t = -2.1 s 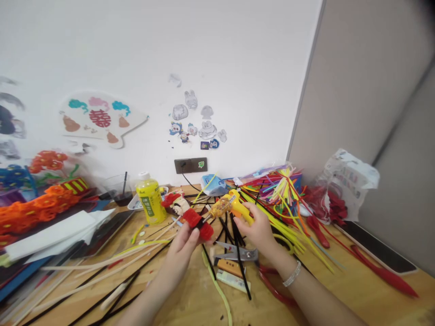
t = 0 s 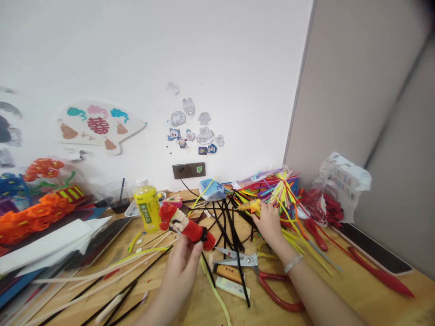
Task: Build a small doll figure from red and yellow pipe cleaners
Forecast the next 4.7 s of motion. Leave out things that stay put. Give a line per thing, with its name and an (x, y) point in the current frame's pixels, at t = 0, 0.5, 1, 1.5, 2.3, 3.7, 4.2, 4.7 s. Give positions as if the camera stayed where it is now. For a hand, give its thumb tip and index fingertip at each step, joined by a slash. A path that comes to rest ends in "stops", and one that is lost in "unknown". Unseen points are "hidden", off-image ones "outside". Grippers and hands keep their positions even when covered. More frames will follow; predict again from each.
red pipe cleaner doll: (189, 229) (193, 238) (195, 242) (193, 242) (196, 244) (200, 245) (201, 243) (203, 242)
left hand: (204, 240)/(203, 234) (208, 252)/(205, 244) (210, 252)/(207, 249) (208, 249)/(209, 246) (212, 253)/(214, 252) (212, 252)/(217, 256) stops
right hand: (255, 209)/(258, 204) (222, 248)/(220, 248) (222, 246)/(220, 248) (223, 248)/(220, 251) (225, 245)/(223, 248) (221, 245)/(224, 250) stops

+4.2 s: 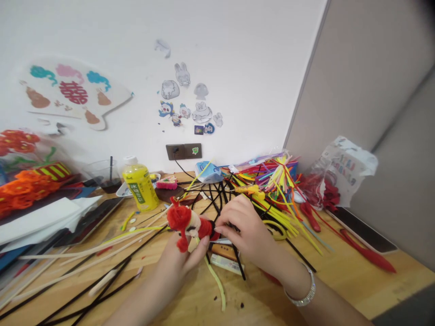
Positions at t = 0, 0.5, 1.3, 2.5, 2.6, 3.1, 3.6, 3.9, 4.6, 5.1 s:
left hand: (208, 232)/(212, 235) (207, 233)/(212, 237) (206, 234)/(206, 233) (207, 232)/(208, 230) (207, 232)/(208, 229) (207, 233)/(207, 230) (208, 232)/(207, 231) (208, 233)/(206, 232) (206, 229)/(208, 224) (212, 236)/(209, 224)
right hand: (216, 227)/(219, 232) (216, 228)/(220, 231) (210, 234)/(204, 230) (211, 234)/(200, 228) (210, 234)/(200, 228) (210, 234)/(201, 229) (211, 234)/(201, 228) (210, 235)/(201, 229) (211, 231)/(203, 223) (212, 229)/(204, 222)

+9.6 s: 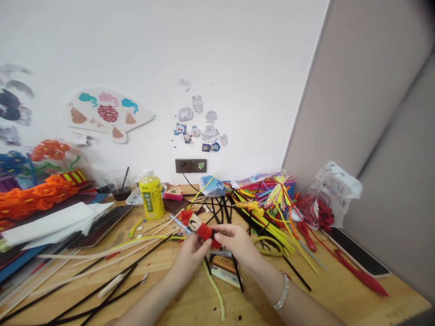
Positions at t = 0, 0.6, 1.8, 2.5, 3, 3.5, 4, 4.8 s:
red pipe cleaner doll: (203, 230) (203, 231) (199, 222) (204, 219) (203, 219) (196, 225) (183, 220) (185, 222)
left hand: (214, 239)/(212, 233) (215, 240)/(212, 233) (205, 226)/(206, 235) (208, 231)/(212, 227) (205, 226)/(209, 222) (196, 221)/(199, 220) (184, 217)/(184, 215) (187, 218)/(182, 206)
right hand: (213, 236)/(210, 228) (214, 235)/(210, 229) (210, 237)/(210, 227) (211, 238)/(206, 227) (211, 237)/(206, 225) (208, 236)/(208, 228) (242, 209)/(238, 207) (276, 223)/(275, 222)

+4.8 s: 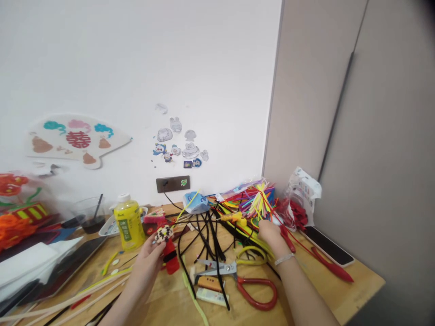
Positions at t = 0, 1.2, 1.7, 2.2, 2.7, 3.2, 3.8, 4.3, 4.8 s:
red pipe cleaner doll: (167, 246) (175, 249) (189, 260) (193, 263) (195, 265) (194, 263) stops
yellow pipe cleaner: hidden (258, 197) (237, 236) (239, 246) (233, 252) (221, 252) (203, 255) (196, 256) (197, 253)
left hand: (169, 241)/(164, 230) (178, 242)/(174, 230) (191, 250)/(190, 235) (197, 257)/(193, 237) (198, 256)/(195, 238) (198, 255)/(197, 238) (192, 251)/(194, 240) (192, 250)/(189, 254) (190, 254)/(188, 257)
right hand: (260, 231)/(259, 230) (263, 197)/(256, 200) (204, 252)/(198, 254) (205, 256)/(202, 264) (205, 256)/(200, 251) (203, 257)/(202, 259) (202, 258)/(202, 258) (201, 254)/(205, 234) (202, 254)/(199, 236)

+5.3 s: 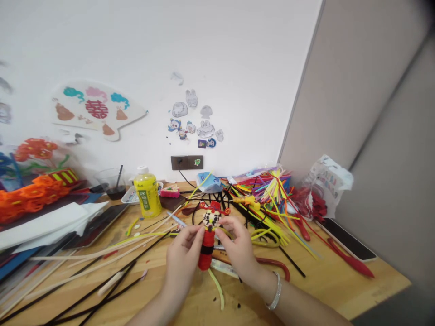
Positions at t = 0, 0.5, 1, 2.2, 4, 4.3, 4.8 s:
left hand: (207, 229)/(206, 229) (216, 236)/(208, 229) (216, 232)/(215, 225) (213, 235)/(209, 227) (212, 230)/(212, 233) (211, 229)/(211, 236) (205, 227)/(208, 243)
right hand: (218, 229)/(217, 224) (215, 232)/(217, 226) (217, 227)/(215, 226) (212, 229)/(216, 231) (212, 233)/(220, 237) (209, 233)/(218, 236) (211, 234)/(212, 241)

